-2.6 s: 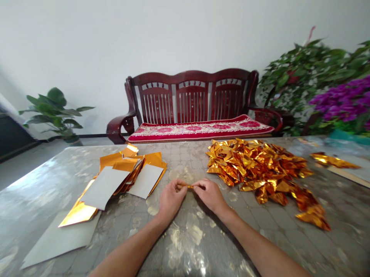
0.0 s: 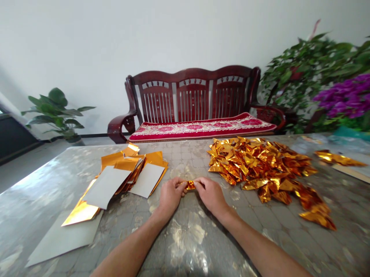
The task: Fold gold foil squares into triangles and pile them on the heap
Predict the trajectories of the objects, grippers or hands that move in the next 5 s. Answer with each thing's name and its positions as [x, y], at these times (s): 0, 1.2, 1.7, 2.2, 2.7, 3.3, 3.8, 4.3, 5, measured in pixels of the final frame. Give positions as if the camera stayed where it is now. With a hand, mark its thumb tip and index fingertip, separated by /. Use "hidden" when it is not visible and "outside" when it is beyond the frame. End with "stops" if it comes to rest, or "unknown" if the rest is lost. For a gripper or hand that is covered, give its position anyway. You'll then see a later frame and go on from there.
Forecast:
right hand: [196, 182]/[193, 184] [196, 182]/[193, 186] [196, 181]/[193, 185] [196, 181]/[195, 186] [196, 182]/[194, 186] [194, 184]/[192, 188] [194, 184]/[193, 190] [194, 185]/[194, 192] [197, 181]/[192, 179]

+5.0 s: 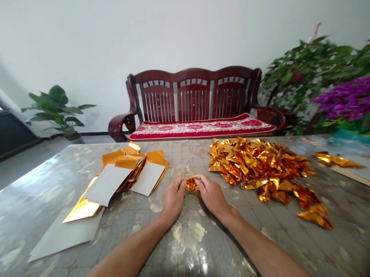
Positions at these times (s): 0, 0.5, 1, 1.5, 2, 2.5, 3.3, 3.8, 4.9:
folded gold foil triangle: [191, 185] [192, 186] [190, 181] [188, 179] [191, 181] [194, 183] [194, 194] [192, 195] [192, 187]
left hand: [185, 181]/[189, 184] [189, 183]/[192, 182] [185, 178]/[186, 176] [186, 178]/[187, 178] [190, 181]/[190, 184] [192, 183]/[192, 188] [189, 186]/[186, 181] [190, 185]/[188, 186] [190, 186]/[187, 180]
right hand: [198, 180]/[192, 179] [197, 182]/[190, 176] [202, 176]/[196, 168] [201, 177]/[195, 173] [199, 178]/[193, 177] [201, 178]/[197, 181] [195, 183]/[191, 182] [196, 185]/[191, 178] [195, 184]/[192, 184]

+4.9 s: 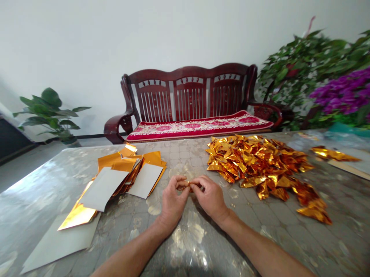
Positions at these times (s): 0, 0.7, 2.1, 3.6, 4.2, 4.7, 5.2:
folded gold foil triangle: [190, 188] [190, 189] [186, 185] [182, 184] [187, 185] [188, 190] [188, 193]
left hand: [188, 187]/[185, 180] [187, 185]/[189, 187] [178, 176]/[179, 179] [182, 182]/[177, 175] [181, 179]/[182, 174] [189, 184]/[191, 185] [188, 187]/[190, 187]
right hand: [193, 185]/[190, 185] [193, 184]/[192, 187] [198, 182]/[193, 175] [189, 186]/[186, 185] [192, 183]/[191, 186] [192, 185]/[192, 190] [192, 185]/[194, 191]

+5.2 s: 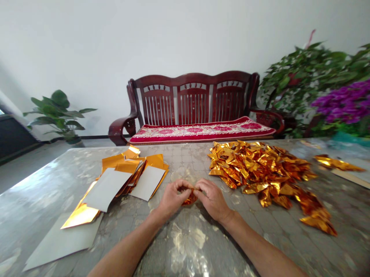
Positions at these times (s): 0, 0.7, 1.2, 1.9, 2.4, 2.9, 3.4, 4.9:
folded gold foil triangle: [190, 197] [192, 202] [187, 196] [195, 187] [229, 172] hidden hidden hidden
left hand: [190, 191]/[192, 191] [191, 192]/[191, 195] [183, 186]/[183, 187] [184, 183]/[183, 185] [183, 189]/[185, 189] [184, 190]/[186, 192] [184, 188]/[185, 189] [148, 179]/[149, 181]
right hand: [194, 189]/[196, 195] [197, 192]/[197, 197] [199, 195]/[193, 188] [201, 189]/[198, 193] [226, 168]/[225, 169] [267, 164]/[264, 161] [233, 170]/[228, 171] [197, 194]/[193, 199]

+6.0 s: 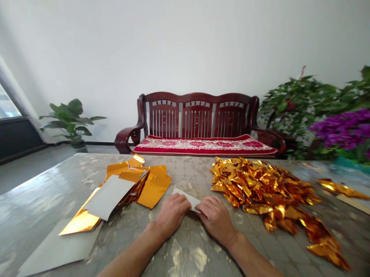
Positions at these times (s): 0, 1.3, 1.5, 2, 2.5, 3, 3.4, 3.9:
gray-backed gold foil square: [188, 202] [192, 196] stops
left hand: [189, 207]/[188, 212] [185, 206]/[181, 214] [183, 204]/[179, 212] [184, 204]/[178, 209] [183, 203]/[180, 208] [184, 204]/[180, 207] [182, 203]/[178, 205] [190, 212]/[193, 211]
right hand: [198, 208]/[198, 210] [202, 204]/[206, 211] [203, 204]/[206, 210] [205, 204]/[207, 210] stops

